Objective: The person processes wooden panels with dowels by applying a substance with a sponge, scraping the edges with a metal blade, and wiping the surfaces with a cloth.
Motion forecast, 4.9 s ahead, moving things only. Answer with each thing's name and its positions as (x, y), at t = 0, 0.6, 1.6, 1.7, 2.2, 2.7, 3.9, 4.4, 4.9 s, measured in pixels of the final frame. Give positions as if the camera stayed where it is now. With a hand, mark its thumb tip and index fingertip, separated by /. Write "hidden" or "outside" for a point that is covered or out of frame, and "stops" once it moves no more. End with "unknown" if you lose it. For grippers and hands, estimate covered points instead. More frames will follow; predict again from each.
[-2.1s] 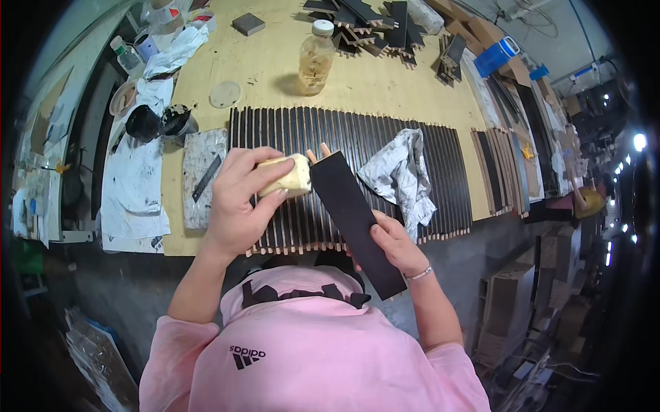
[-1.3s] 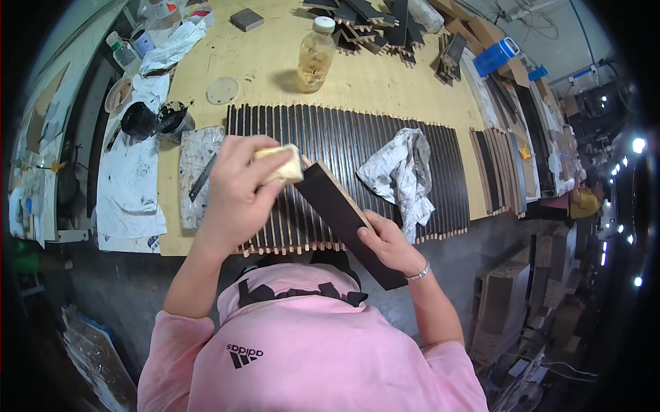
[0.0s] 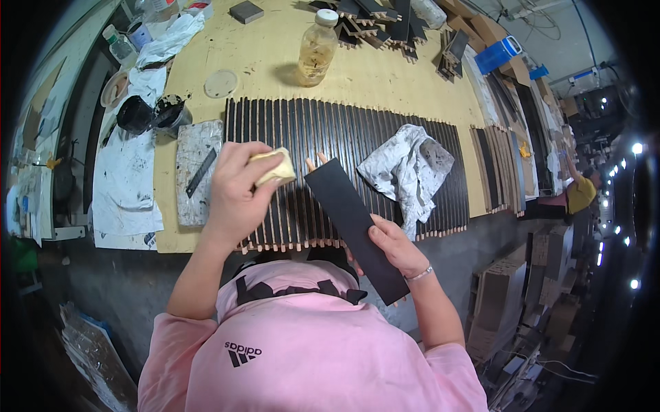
yellow sponge: (275, 167) (207, 153) (138, 185) stops
stained white cloth: (408, 172) (408, 172) (408, 172) (406, 170) (456, 202) (459, 216) (425, 236) (399, 193) (391, 195)
black panel with dowels: (357, 229) (354, 234) (467, 243) (480, 253) (471, 257) (461, 218) (499, 190) (495, 168) (494, 170)
left hand: (275, 187)/(281, 163) (212, 167)/(207, 146) (379, 181)/(401, 144) (382, 182)/(401, 153) (422, 206)/(444, 217) (446, 199)/(476, 187) (422, 226)/(427, 207) (388, 188)/(393, 172) (378, 190)/(382, 174)
right hand: (371, 226)/(351, 230) (378, 232)/(354, 235) (435, 233)/(419, 228) (445, 238)/(429, 232) (448, 231)/(427, 231) (446, 212)/(436, 198) (486, 195)/(467, 179) (472, 182)/(481, 174) (474, 161)/(483, 156)

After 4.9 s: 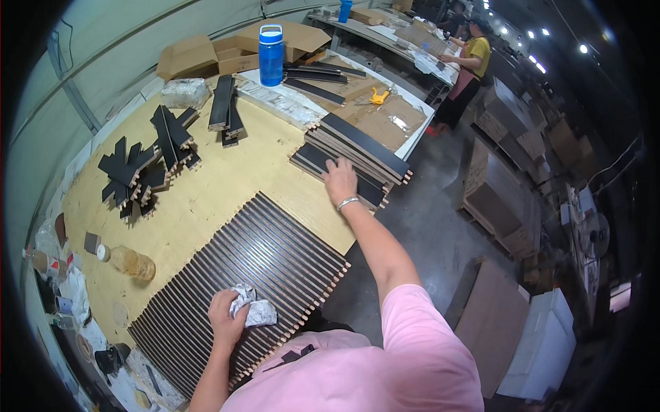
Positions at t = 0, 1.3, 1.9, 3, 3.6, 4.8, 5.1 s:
stained white cloth: (254, 307) (257, 301) (271, 247) (211, 310) stops
black panel with dowels: (366, 143) (314, 219) (275, 267) (243, 275) (220, 292) (225, 292) (199, 306)
left hand: (246, 308)/(236, 297) (249, 301)/(239, 290) (257, 266)/(243, 239) (262, 342)/(259, 330) (273, 352)/(278, 347) (240, 351)/(241, 346) (234, 346)/(240, 334)
right hand: (321, 178)/(325, 164) (332, 216)/(342, 226) (307, 257)/(288, 243) (277, 246)/(243, 260) (253, 262)/(228, 269) (260, 261)/(226, 277) (240, 272)/(205, 281)

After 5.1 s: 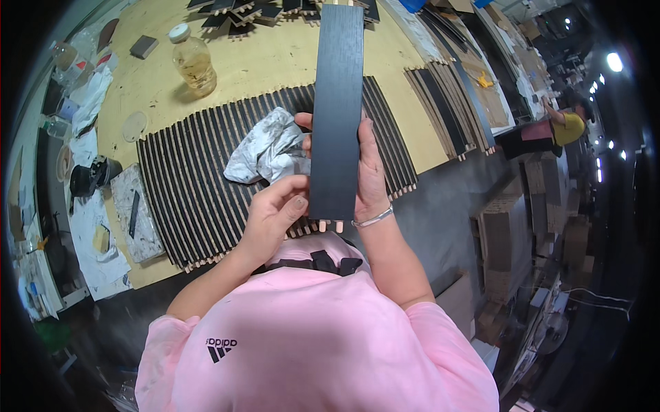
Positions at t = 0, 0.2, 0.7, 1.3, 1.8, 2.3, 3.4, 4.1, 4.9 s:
stained white cloth: (269, 150) (269, 150) (269, 150) (269, 150) (269, 150) (269, 150) (269, 150) (269, 150) (295, 162)
black panel with dowels: (337, 114) (301, 117) (292, 107) (302, 112) (314, 109) (347, 171) (342, 183) (346, 185) (370, 155)
left hand: (306, 195)/(314, 186) (293, 185)/(297, 194) (288, 186)/(284, 194) (295, 192)/(288, 196) (301, 207)/(294, 208) (273, 227)/(274, 225) unknown
right hand: (376, 117)/(322, 106) (333, 134)/(306, 117) (315, 219)/(292, 182) (316, 220)/(294, 181) (326, 199)/(317, 174) (380, 133)/(369, 129) (408, 142)/(412, 138) (414, 142)/(415, 146) (381, 141)/(368, 140)

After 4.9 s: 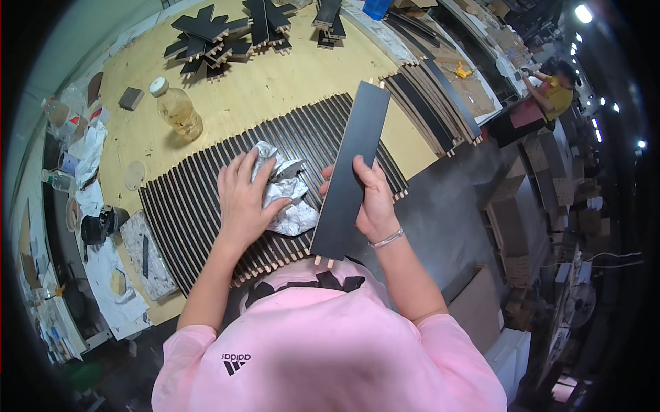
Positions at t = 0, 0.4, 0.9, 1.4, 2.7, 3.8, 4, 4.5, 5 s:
yellow sponge: (119, 281) (119, 281) (119, 281) (121, 280) (209, 143) (301, 238) (296, 198) (274, 218) (323, 227)
stained white cloth: (283, 191) (321, 210) (241, 186) stops
black panel with dowels: (350, 171) (340, 168) (333, 180) (345, 167) (287, 177) (313, 138) (319, 137) (338, 136) (322, 142)
left hand: (276, 191)/(272, 167) (298, 218)/(323, 199) (175, 216)/(168, 205) (124, 286)/(116, 283) (212, 170)/(226, 150) (291, 250)/(303, 230) (292, 223)/(299, 197) (272, 241)/(271, 209) (310, 249)/(323, 228)
right hand: (357, 156)/(345, 157) (354, 150)/(328, 154) (338, 165)/(327, 160) (346, 171)/(336, 163) (297, 186)/(280, 173) (317, 139)/(306, 130) (325, 133)/(314, 127) (341, 134)/(334, 123) (342, 128)/(313, 136)

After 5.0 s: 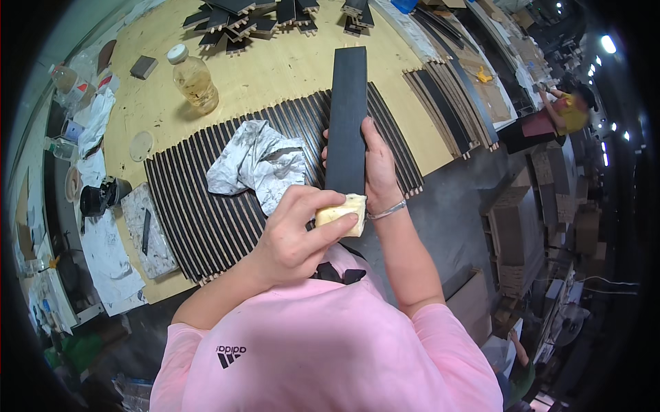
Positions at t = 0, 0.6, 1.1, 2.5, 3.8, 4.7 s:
yellow sponge: (342, 215) (304, 197) (344, 212) (227, 139) (335, 236) (276, 118)
black panel with dowels: (348, 129) (357, 135) (327, 147) (344, 170) (337, 173) (340, 147)
left hand: (327, 237)/(346, 217) (298, 219)/(318, 200) (326, 223)/(351, 209) (221, 155)/(220, 128) (316, 245)/(342, 233) (270, 149)/(276, 115)
right hand: (370, 117)/(339, 121) (379, 120)/(345, 129) (342, 137)/(316, 141) (358, 169)/(346, 147) (341, 160)/(334, 164) (345, 143)/(329, 140)

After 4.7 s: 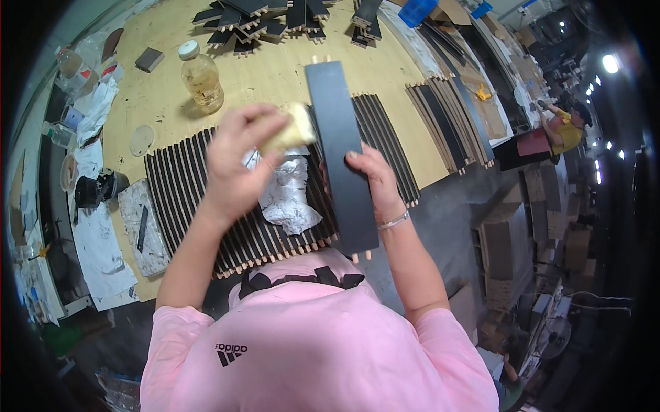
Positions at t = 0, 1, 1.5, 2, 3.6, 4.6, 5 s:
yellow sponge: (290, 128) (291, 204) (102, 239) (106, 247) stops
stained white cloth: (285, 191) (285, 191) (285, 191) (266, 188) (387, 192) (289, 135) (257, 177)
black panel with dowels: (343, 158) (378, 152) (367, 167) (344, 187) (362, 185) (368, 203) (362, 201)
left hand: (277, 156)/(286, 124) (281, 217)/(298, 201) (108, 242)/(97, 232) (268, 185)/(264, 152) (361, 208)/(383, 198) (289, 122)/(289, 116) (225, 167)/(219, 151)
right hand: (349, 155)/(333, 150) (386, 134)/(365, 137) (378, 149)/(356, 150) (366, 168)/(329, 175) (390, 193)/(363, 180) (400, 201)/(361, 220) (370, 214)/(359, 207)

